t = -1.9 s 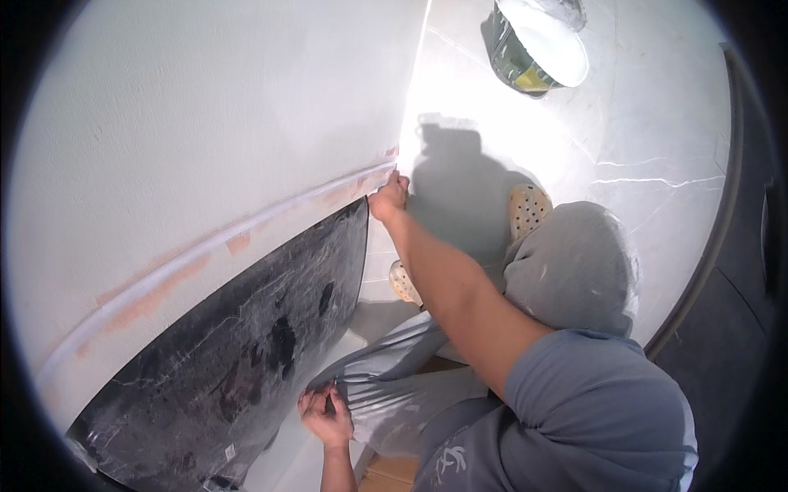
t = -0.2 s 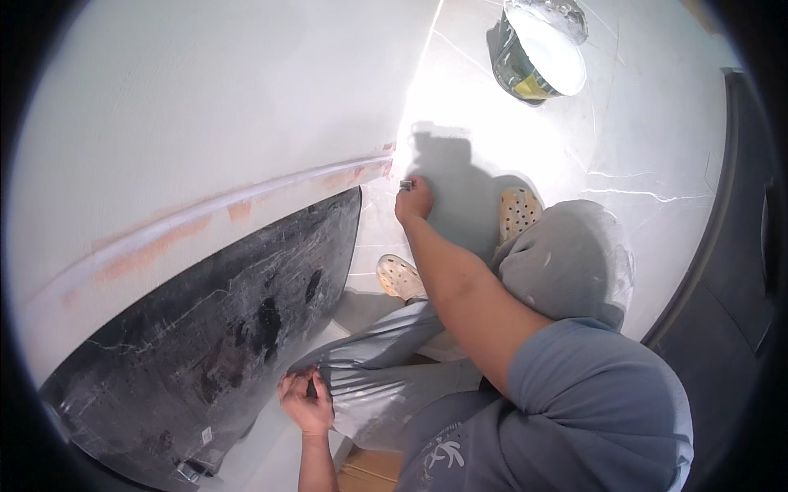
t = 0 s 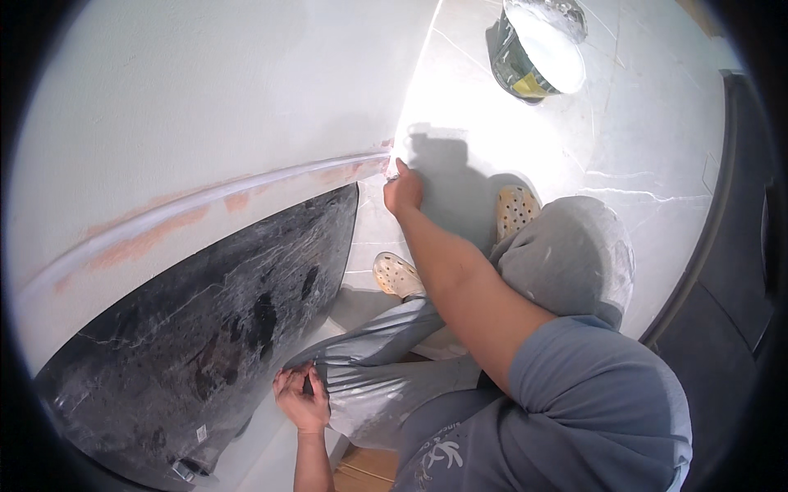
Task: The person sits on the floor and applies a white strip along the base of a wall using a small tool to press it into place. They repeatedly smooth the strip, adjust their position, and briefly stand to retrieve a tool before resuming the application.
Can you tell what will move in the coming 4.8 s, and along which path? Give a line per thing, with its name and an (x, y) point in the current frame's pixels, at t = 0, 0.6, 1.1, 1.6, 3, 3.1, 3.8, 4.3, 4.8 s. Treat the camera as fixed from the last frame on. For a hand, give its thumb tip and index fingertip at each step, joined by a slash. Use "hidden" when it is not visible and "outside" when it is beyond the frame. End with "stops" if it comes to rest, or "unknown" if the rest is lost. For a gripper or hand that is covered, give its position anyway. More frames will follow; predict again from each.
small metal scraper blade: (392, 178) hidden hidden (398, 214) (393, 169) (392, 170) (383, 168) stops
left hand: (313, 370)/(311, 365) (312, 368)/(311, 363) (312, 368)/(311, 364) (313, 367)/(313, 363) (394, 163)/(394, 163) (396, 161)/(396, 164) (393, 164)/(389, 156) (403, 169)/(391, 157) (398, 164)/(384, 154)
right hand: (395, 182)/(399, 161) (387, 198)/(391, 178) (388, 198)/(394, 166) (398, 212)/(391, 197) (545, 149)/(508, 113) (541, 150)/(500, 116) (541, 157)/(499, 126) (533, 159)/(488, 133) (531, 155)/(487, 132)

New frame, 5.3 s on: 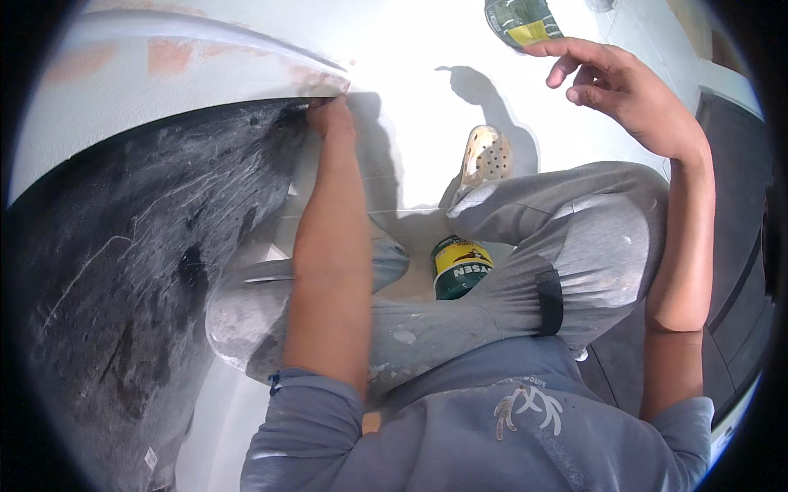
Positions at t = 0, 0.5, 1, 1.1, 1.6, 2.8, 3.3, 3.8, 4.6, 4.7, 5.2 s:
small metal scraper blade: (347, 106) (355, 110) (363, 115) (357, 119) hidden hidden hidden hidden hidden hidden hidden
left hand: (348, 96)/(333, 86) (348, 93)/(336, 86) (364, 114)/(353, 113) (361, 116)/(350, 118) (327, 100)/(321, 101) (361, 104)/(341, 94) (358, 100)/(338, 90) (363, 100)/(338, 87) (362, 94)/(334, 86) (367, 96)/(336, 89) (364, 100)/(333, 96)

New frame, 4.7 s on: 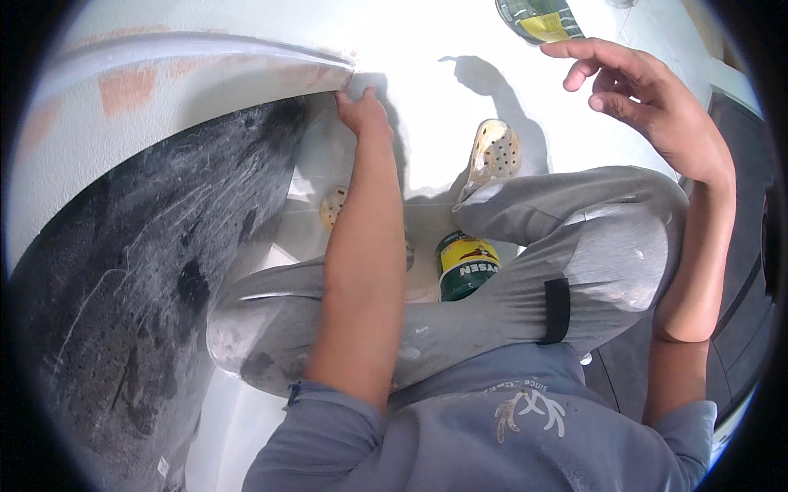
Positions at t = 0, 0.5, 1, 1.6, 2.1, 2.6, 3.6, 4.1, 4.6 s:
small metal scraper blade: hidden hidden hidden hidden (343, 95) (357, 123) (308, 172) (400, 105) (394, 86)
left hand: (370, 88)/(338, 80) (367, 91)/(334, 87) (368, 96)/(341, 89) (367, 95)/(341, 87) (353, 91)/(338, 90) (367, 126)/(362, 126) (301, 214)/(286, 190) (257, 311)/(265, 305) (336, 376)/(333, 365)
right hand: (594, 97)/(553, 57) (597, 104)/(553, 62) (595, 101)/(552, 61) (592, 101)/(548, 58) (595, 107)/(549, 61) (594, 100)/(539, 54) (315, 160)/(325, 150) (393, 111)/(392, 107) (391, 94)/(393, 94)

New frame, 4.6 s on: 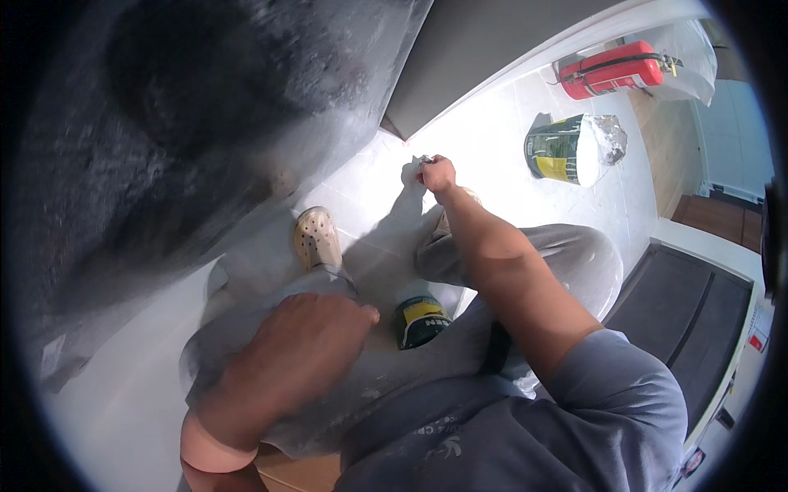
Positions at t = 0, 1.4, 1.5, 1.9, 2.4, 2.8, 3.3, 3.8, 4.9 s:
small metal scraper blade: (427, 161) (407, 141) (406, 141) (397, 153) (403, 144) (407, 143) (409, 152) (392, 173) hidden
left hand: (363, 340)/(360, 329) (300, 288)/(303, 279) (301, 287)/(304, 279) (303, 284)/(307, 274) (303, 285)/(309, 276) (302, 285)/(308, 275) (306, 283)/(311, 273) stops
right hand: (422, 165)/(422, 167) (407, 145)/(404, 142) (406, 145)/(403, 141) (398, 154)/(399, 154) (394, 148)/(393, 149) (406, 148)/(404, 146) (407, 156)/(404, 154) (389, 170)/(396, 162) (387, 179)/(414, 153)

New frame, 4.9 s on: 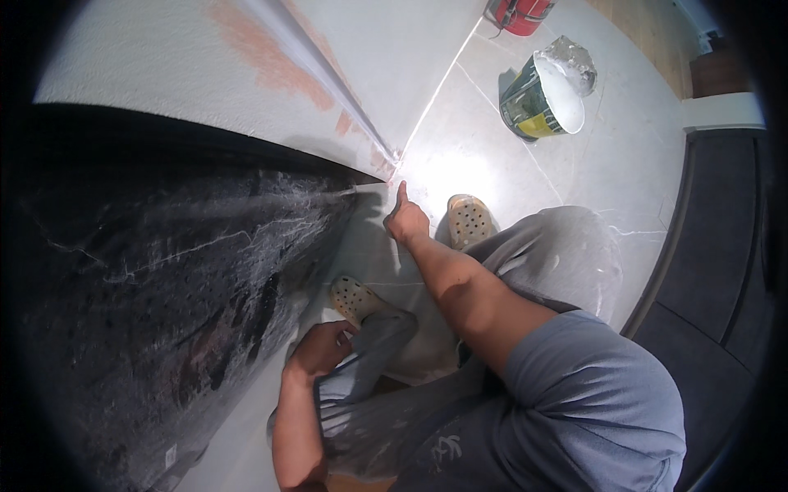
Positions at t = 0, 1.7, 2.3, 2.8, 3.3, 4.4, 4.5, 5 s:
left hand: (349, 348)/(355, 335) (351, 353)/(356, 341) (349, 349)/(354, 338) (351, 350)/(354, 339) (347, 350)/(354, 339) (296, 420)/(280, 409) stops
right hand: (393, 219)/(405, 182) (387, 206)/(394, 189) (385, 189)/(385, 187) (380, 189)/(382, 188) (376, 187)/(388, 176) (355, 202)/(385, 185) (357, 201)/(388, 181) (358, 204)/(391, 181)

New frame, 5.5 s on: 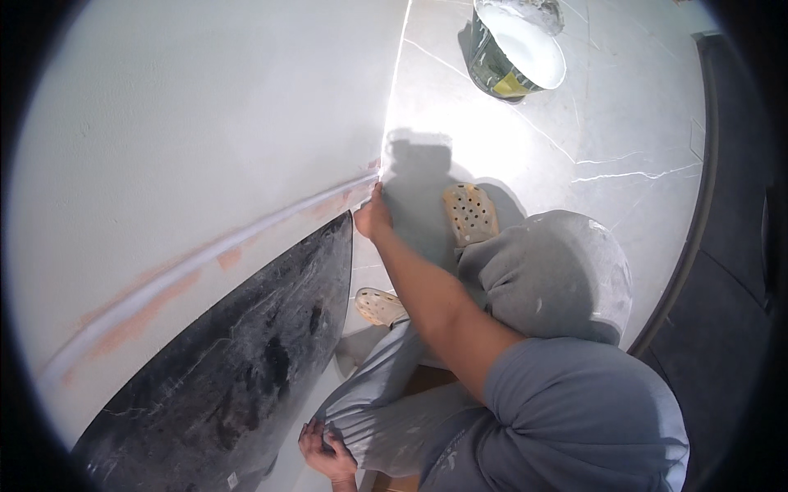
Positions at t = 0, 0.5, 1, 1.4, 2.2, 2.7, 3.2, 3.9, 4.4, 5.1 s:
right hand: (353, 213)/(383, 181) (354, 215)/(383, 182) (355, 217)/(382, 180) (355, 218)/(383, 179) (354, 217)/(383, 181) (352, 219)/(381, 188) (354, 220)/(380, 191) (356, 220)/(382, 190) (371, 203)/(380, 186) (383, 194)/(378, 186)

